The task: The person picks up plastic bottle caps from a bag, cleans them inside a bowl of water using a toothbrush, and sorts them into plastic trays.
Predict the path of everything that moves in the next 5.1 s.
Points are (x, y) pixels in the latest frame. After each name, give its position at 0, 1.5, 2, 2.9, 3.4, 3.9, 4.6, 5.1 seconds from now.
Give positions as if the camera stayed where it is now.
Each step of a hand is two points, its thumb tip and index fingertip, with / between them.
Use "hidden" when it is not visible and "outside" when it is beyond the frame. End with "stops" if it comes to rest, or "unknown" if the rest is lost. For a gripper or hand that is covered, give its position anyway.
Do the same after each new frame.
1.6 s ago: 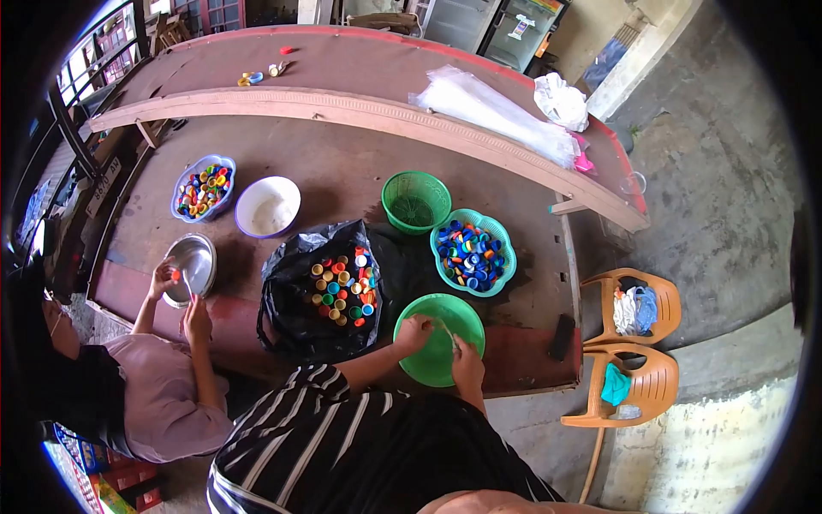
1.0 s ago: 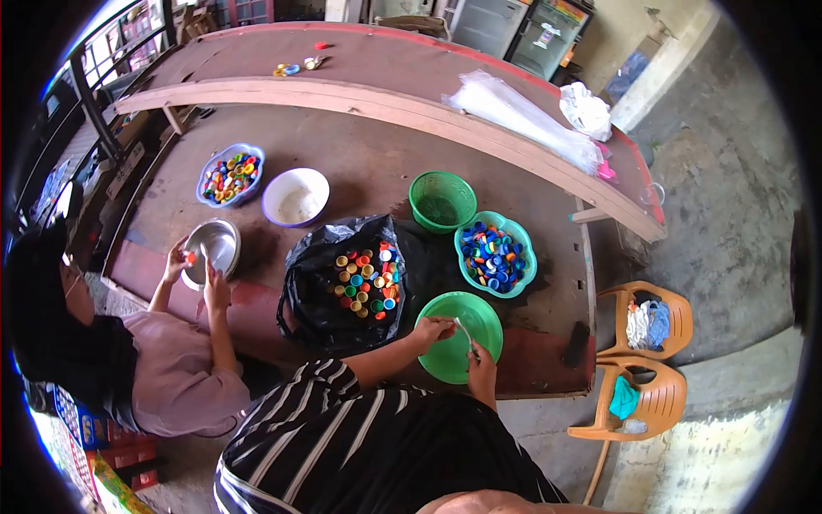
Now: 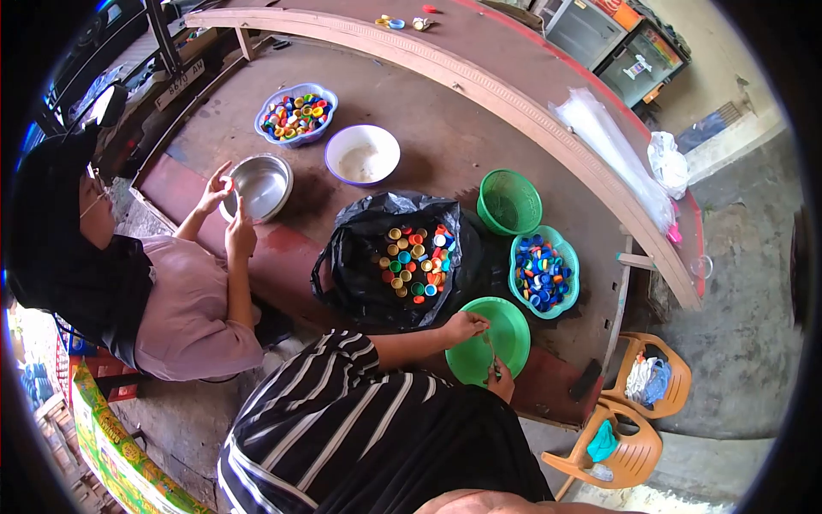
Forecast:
white and green toothbrush: (492, 351) (492, 351) (500, 345) (498, 351) (512, 336) (489, 231) (496, 349) (494, 355)
left hand: (485, 325)/(487, 326) (483, 335)/(483, 332) (485, 324)/(486, 324) (485, 329)/(486, 326) (482, 338)/(484, 327) stops
right hand: (492, 369)/(496, 358) (494, 367)/(499, 355) (498, 365)/(501, 351) (496, 367)/(501, 351) (511, 357)/(518, 340) (494, 271)/(507, 236) (493, 359)/(500, 348) (495, 372)/(498, 362)

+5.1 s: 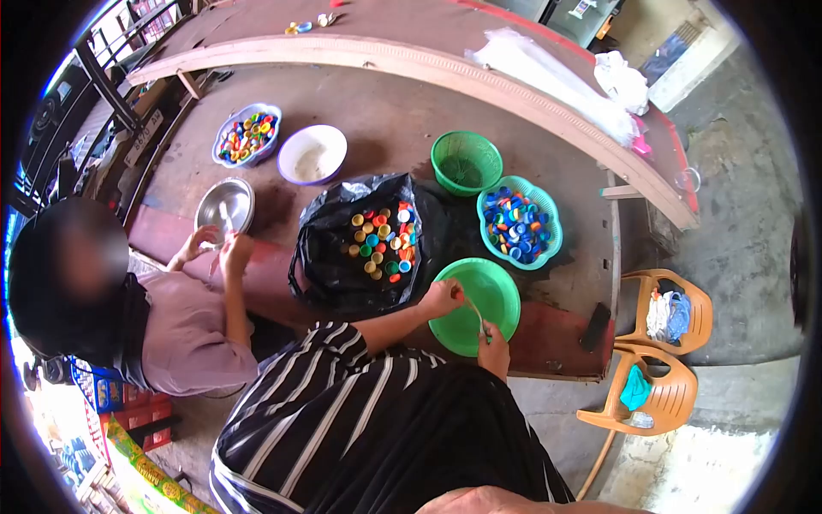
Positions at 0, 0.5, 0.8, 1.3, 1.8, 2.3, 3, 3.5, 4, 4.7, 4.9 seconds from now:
red-orange bottle cap: (459, 294) (455, 294) (456, 292) (458, 297) (456, 293) (457, 295) (456, 288) (460, 296) (451, 287) (488, 232) hidden
left hand: (460, 303)/(459, 293) (460, 304)/(457, 295) (461, 303)/(457, 294) (462, 303)/(458, 293) (460, 298)/(458, 290) (458, 303)/(458, 296) (464, 292)/(462, 290) (464, 285)/(466, 288) (457, 294)/(454, 286) (487, 252)/(489, 235) (429, 258)/(430, 244)

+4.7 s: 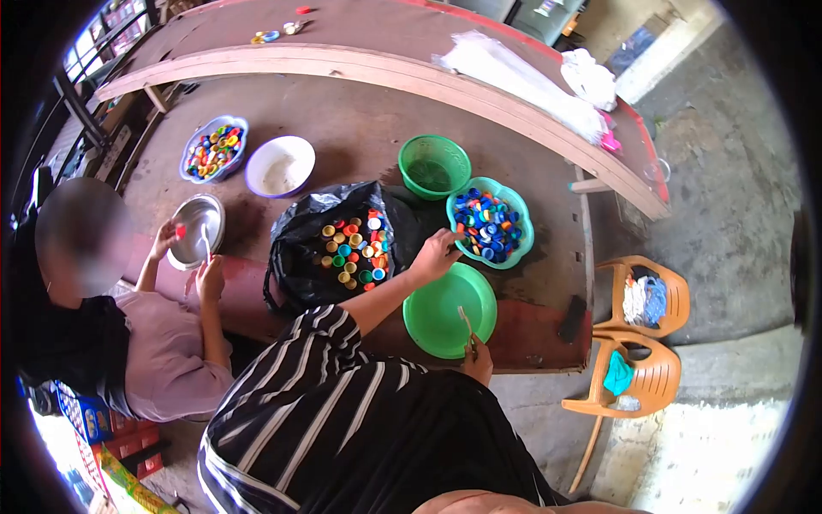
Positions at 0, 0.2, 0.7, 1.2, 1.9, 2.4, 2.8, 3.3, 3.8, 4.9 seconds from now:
white and green toothbrush: (467, 326) (450, 312) (381, 194) (371, 239) (419, 296) (443, 301) (461, 312) (450, 310) (450, 315) (450, 305)
gold bottle cap: hidden hidden hidden hidden hidden hidden hidden hidden (339, 237) (422, 280)
left hand: (460, 255)/(461, 238) (403, 265)/(403, 252) (319, 264)/(318, 257) (319, 233)/(318, 216) (324, 227)/(318, 220) (305, 147)/(298, 158) (506, 228)/(499, 226) (419, 208)/(414, 207) (341, 242)/(341, 232) (419, 278)/(424, 275)
right hand: (468, 347)/(474, 336) (453, 333)/(458, 319) (398, 206)/(393, 190) (388, 243)/(381, 237) (431, 313)/(427, 300) (450, 324)/(449, 310) (464, 333)/(465, 320) (455, 326)/(456, 315) (457, 332)/(457, 320) (454, 326)/(456, 310)

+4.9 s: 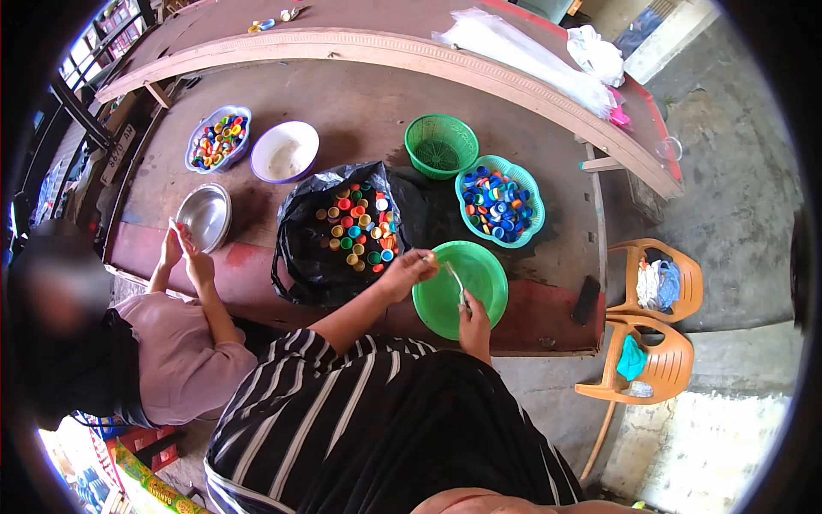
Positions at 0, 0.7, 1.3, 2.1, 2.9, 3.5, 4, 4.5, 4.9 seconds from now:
white and green toothbrush: (460, 285) (468, 303) (472, 300) (471, 291) (473, 286) (471, 284) (473, 286) (469, 294) (465, 293)
gold bottle cap: (430, 260) (441, 272) (448, 280) (442, 272) (443, 270) (444, 272) (445, 273) (448, 285) (443, 280)
left hand: (427, 257)/(433, 255) (443, 290)/(448, 273) (449, 284)/(450, 269) (445, 278)/(445, 262) (451, 277)/(448, 268) (449, 279)/(449, 266) (449, 265)/(448, 265) (448, 275)/(448, 277) (443, 269)/(444, 273)

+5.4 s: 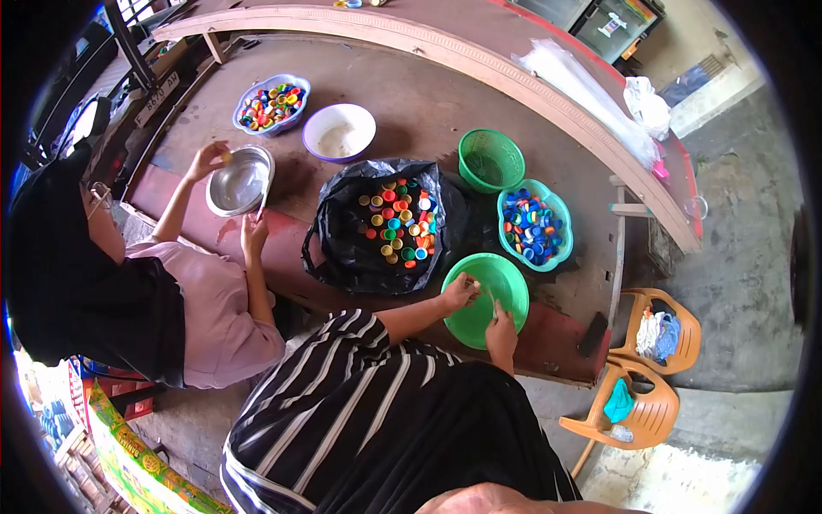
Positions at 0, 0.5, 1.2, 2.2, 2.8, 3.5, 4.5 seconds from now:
left hand: (479, 282)/(476, 284) (478, 282)/(476, 283) (476, 284)/(473, 283) (473, 285)/(468, 280) (476, 303)/(472, 286) stops
right hand: (496, 320)/(499, 303) (497, 318)/(498, 303) (499, 322)/(501, 308) (499, 318)/(496, 303) (511, 314)/(508, 301) (511, 312)/(510, 300) (496, 313)/(494, 305)

